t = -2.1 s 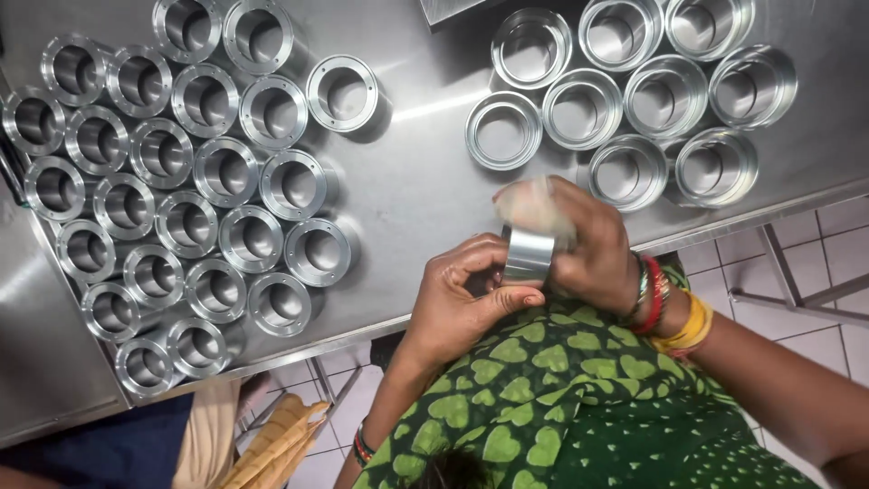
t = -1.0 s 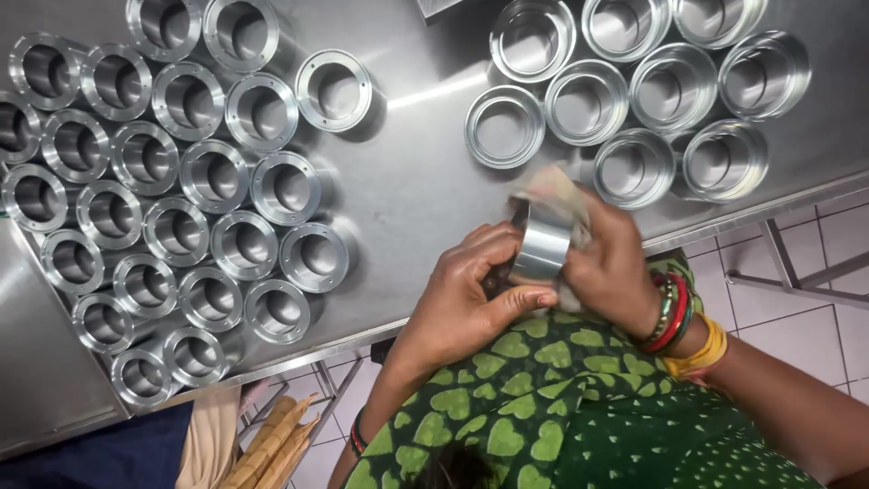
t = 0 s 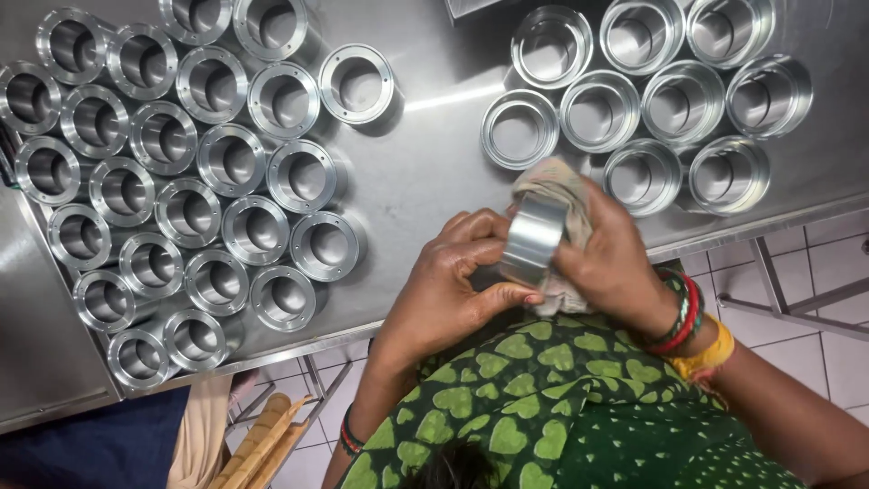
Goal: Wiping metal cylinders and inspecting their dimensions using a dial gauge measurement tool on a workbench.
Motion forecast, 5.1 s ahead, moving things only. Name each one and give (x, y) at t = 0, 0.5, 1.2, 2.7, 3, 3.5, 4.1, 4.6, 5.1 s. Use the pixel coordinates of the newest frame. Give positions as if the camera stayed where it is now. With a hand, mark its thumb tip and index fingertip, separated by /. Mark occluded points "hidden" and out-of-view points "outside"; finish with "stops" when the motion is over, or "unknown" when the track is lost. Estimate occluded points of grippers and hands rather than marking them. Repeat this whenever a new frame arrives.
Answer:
stained beige cloth: (565, 204) (556, 216) (516, 229) (571, 192) (534, 219) (527, 224) (596, 214) (586, 186) (540, 203)
hollow steel cylinder: (534, 238) (491, 211) (463, 221) (510, 176) (470, 215) (469, 213) (371, 187) (374, 178) (374, 178)
hollow steel cylinder: (520, 129) (520, 129) (520, 129) (520, 129) (520, 129) (520, 129) (520, 129) (507, 196) (526, 240)
left hand: (542, 302)/(533, 262) (477, 237)/(463, 178) (501, 228)/(458, 172) (476, 211)/(454, 138) (483, 207)/(464, 142) (460, 213)/(429, 155) (361, 198)/(377, 140) (519, 244)/(507, 208) (542, 288)/(539, 253)
right hand: (546, 239)/(528, 189) (519, 249)/(528, 167) (481, 269)/(484, 213) (526, 211)/(541, 154) (498, 242)/(513, 198) (483, 256)/(502, 203) (582, 227)/(578, 158) (571, 218)/(579, 167) (537, 243)/(513, 193)

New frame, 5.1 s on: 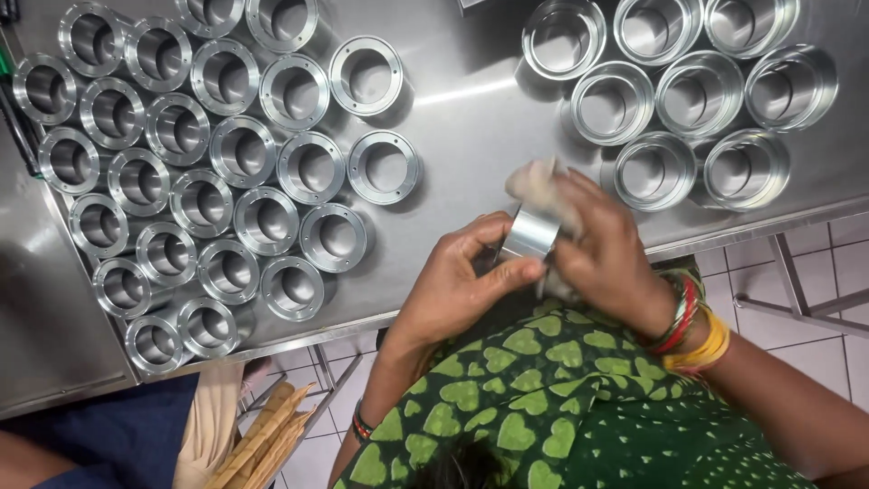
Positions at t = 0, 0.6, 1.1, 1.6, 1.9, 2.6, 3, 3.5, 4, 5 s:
stained beige cloth: (546, 197) (555, 192) (597, 201) (598, 197) (685, 154) (611, 184) (573, 266) (575, 266) (589, 215) (686, 178)
hollow steel cylinder: (531, 234) (538, 225) (523, 196) (463, 241) (406, 240) stops
hollow steel cylinder: (654, 171) (654, 171) (654, 171) (654, 171) (654, 171) (546, 200) (566, 231) (557, 215) (515, 185) (458, 171)
hollow steel cylinder: (612, 103) (612, 103) (612, 103) (612, 103) (612, 103) (612, 103) (612, 103) (612, 103) (612, 103) (561, 172)
left hand: (546, 280)/(543, 246) (555, 284)/(543, 249) (501, 234)/(504, 180) (436, 238)/(436, 196) (402, 245)/(427, 205) (556, 247)/(544, 223) (565, 286)/(559, 256) (556, 279)/(549, 252) (505, 215)/(484, 119) (564, 210)/(573, 183)
right hand: (543, 237)/(519, 187) (555, 226)/(538, 178) (548, 230)/(561, 159) (559, 210)/(567, 145) (641, 156)/(666, 104) (606, 227)/(597, 175) (565, 239)/(538, 193) (549, 222)/(530, 198) (546, 232)/(555, 165) (651, 181)/(671, 144)

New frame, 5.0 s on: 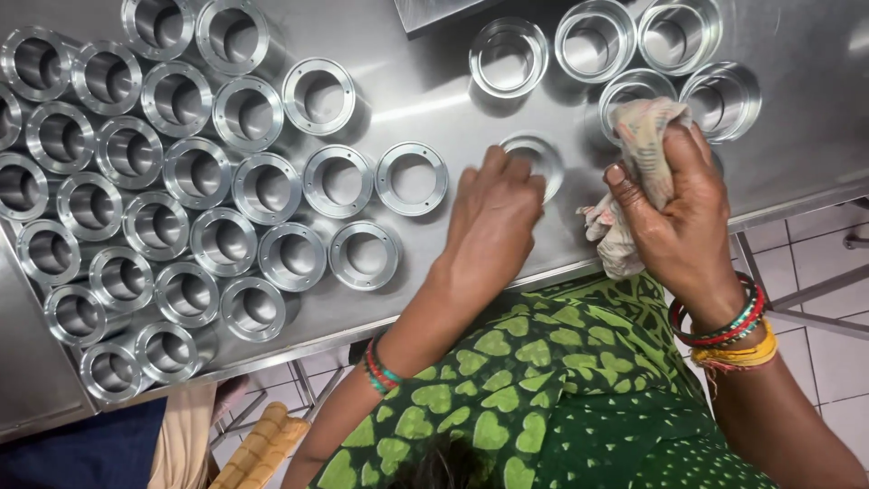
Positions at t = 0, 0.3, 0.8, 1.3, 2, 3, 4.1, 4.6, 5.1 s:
stained beige cloth: (642, 170) (548, 204) (563, 187) (594, 192) (544, 217) (569, 270) (568, 202) (579, 201) (553, 262)
hollow steel cylinder: (531, 168) (540, 226) (542, 213) (523, 194) (521, 213) (545, 217) (541, 216) (536, 201) (536, 201)
left hand: (530, 206)/(538, 179) (537, 256)/(537, 225) (547, 272)/(539, 237) (501, 239)/(491, 196) (546, 253)/(532, 202) (549, 278)/(543, 234) (551, 277)/(541, 241) (543, 262)/(525, 210) (532, 252)/(506, 201)
right hand: (609, 174)/(625, 137) (546, 231)/(536, 188) (544, 217)/(525, 178) (551, 217)/(556, 157) (514, 218)/(538, 174) (537, 214)/(517, 189) (547, 212)/(519, 170) (560, 211)/(546, 157) (538, 210)/(531, 167)

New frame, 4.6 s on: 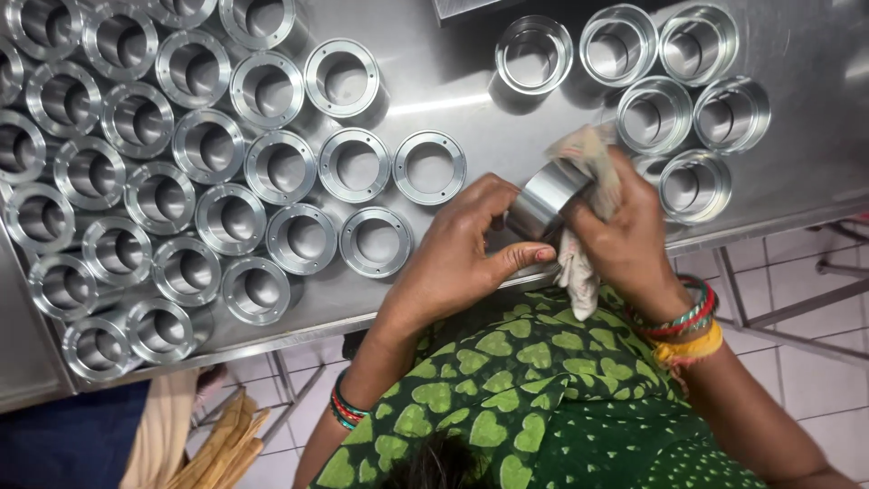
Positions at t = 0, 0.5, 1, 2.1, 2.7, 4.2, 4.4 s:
stained beige cloth: (587, 204) (556, 263) (567, 200) (569, 251) (621, 239) (626, 224) (666, 231)
hollow steel cylinder: (547, 200) (539, 203) (508, 211) (482, 217) hidden (480, 221) (480, 221)
hollow steel cylinder: (534, 56) (534, 56) (534, 56) (534, 56) (534, 56) (565, 216) (584, 193)
left hand: (551, 259)/(536, 207) (542, 248)/(520, 196) (539, 251)/(509, 198) (486, 191)/(482, 157) (470, 173)/(507, 129) (573, 258)/(567, 215) (564, 218)/(579, 158)
right hand: (567, 213)/(557, 158) (545, 210)/(542, 167) (552, 214)/(551, 164) (527, 247)/(553, 199) (603, 221)/(621, 177) (599, 230)/(617, 185) (605, 233)/(641, 177)

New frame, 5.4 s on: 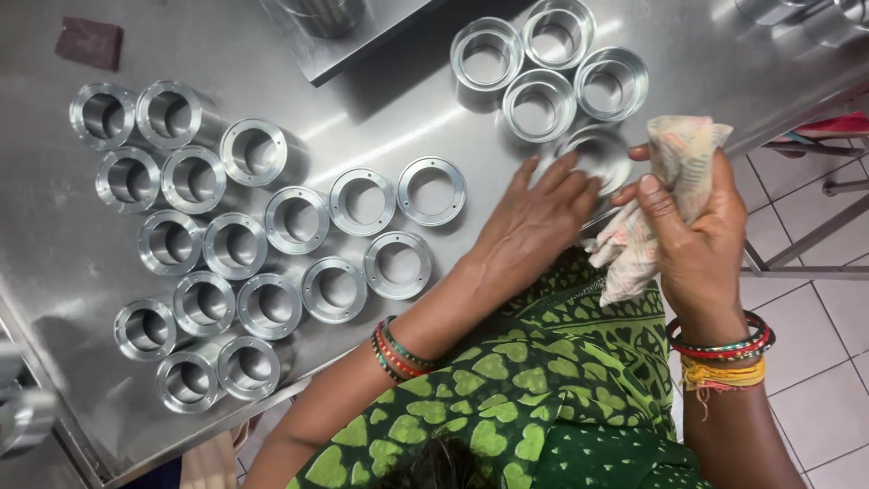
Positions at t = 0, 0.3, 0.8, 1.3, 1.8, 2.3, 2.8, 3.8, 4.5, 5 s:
stained beige cloth: (668, 190) (577, 193) (533, 216) (570, 222) (579, 223) (563, 219) (561, 217) (538, 222) (565, 207) (507, 269)
hollow steel cylinder: (297, 220) (297, 220) (297, 220) (297, 220) (297, 220) (297, 220) (297, 220) (87, 298) (92, 318) hidden
hollow steel cylinder: (334, 289) (334, 289) (334, 289) (334, 289) (334, 289) (334, 289) (334, 289) (141, 360) (137, 368) hidden
hollow steel cylinder: (363, 202) (363, 202) (363, 202) (363, 202) (363, 202) (363, 202) (363, 202) (127, 256) (138, 272) (138, 272)
hollow steel cylinder: (432, 192) (432, 192) (432, 192) (432, 192) (432, 192) (432, 192) (432, 192) (188, 240) (195, 246) (195, 246)
hollow steel cylinder: (595, 160) (543, 194) (523, 242) (538, 219) (514, 194) (510, 210) (463, 255) (245, 283) (246, 292) (246, 292)
hollow steel cylinder: (539, 105) (539, 105) (539, 105) (539, 105) (539, 105) (539, 105) (539, 105) (539, 105) (466, 211) (489, 249)
hollow steel cylinder: (235, 246) (235, 246) (235, 246) (235, 246) (235, 246) (235, 246) (235, 246) (58, 351) (59, 362) hidden
hollow steel cylinder: (170, 242) (170, 242) (170, 242) (170, 242) (170, 242) (170, 242) (170, 242) (34, 269) (39, 277) (39, 277)
left hand: (573, 215)/(597, 174) (553, 233)/(535, 201) (538, 276)/(534, 262) (546, 275)/(535, 241) (507, 207)/(496, 126) (446, 212)/(447, 194) (451, 244)/(417, 218) (233, 270)/(208, 243) (485, 249)/(475, 227) (491, 299)/(490, 268)
right hand: (642, 177)/(661, 134) (585, 222)/(568, 194) (553, 240)/(531, 204) (561, 226)/(550, 179) (532, 240)/(549, 181) (523, 206)/(528, 177) (534, 209)/(534, 186) (514, 219)/(511, 192) (548, 224)/(555, 197) (482, 254)/(468, 217)

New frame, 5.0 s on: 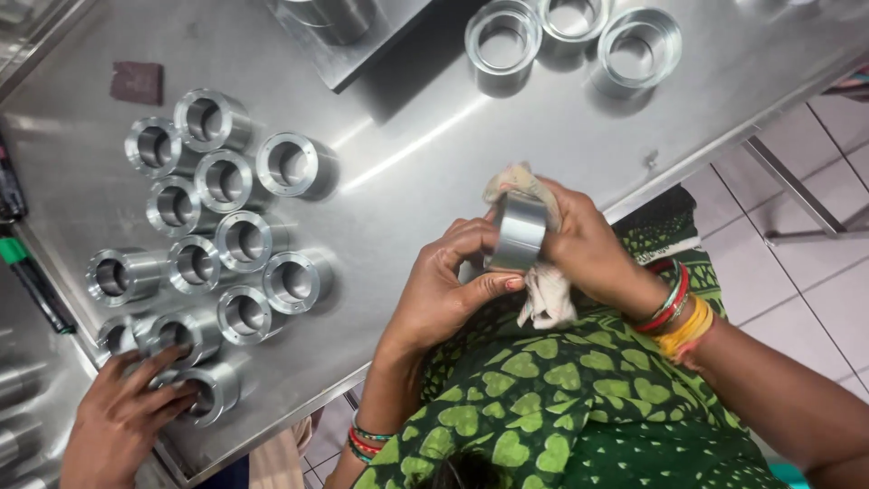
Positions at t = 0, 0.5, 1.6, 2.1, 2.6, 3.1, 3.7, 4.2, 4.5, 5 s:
stained beige cloth: (539, 251) (554, 250) (573, 205) (573, 177) (525, 203) (555, 221) (568, 211) (624, 186) (687, 174) (533, 184)
hollow steel cylinder: (519, 232) (517, 214) (285, 237) stops
hollow steel cylinder: (502, 38) (502, 38) (502, 38) (492, 172) (505, 234) (510, 209) (456, 189) (355, 200) stops
hollow steel cylinder: (638, 49) (638, 49) (638, 49) (638, 49) (638, 49) (638, 49) (638, 49) (638, 49) (611, 81) (520, 219)
left hand: (523, 284)/(521, 251) (537, 270)/(525, 235) (391, 194)/(410, 136) (506, 212)/(491, 183) (525, 262)/(525, 242) (524, 266)/(506, 228) (431, 187)/(426, 149) (499, 153)/(520, 109) (578, 150)/(604, 110) (519, 271)/(521, 236)
right hand: (512, 238)/(496, 201) (536, 217)/(515, 179) (547, 212)/(544, 172) (571, 208)/(562, 160) (537, 226)/(507, 182) (537, 210)/(528, 170) (535, 216)/(535, 168) (589, 189)/(597, 143) (649, 178)/(669, 124) (533, 223)/(506, 177)

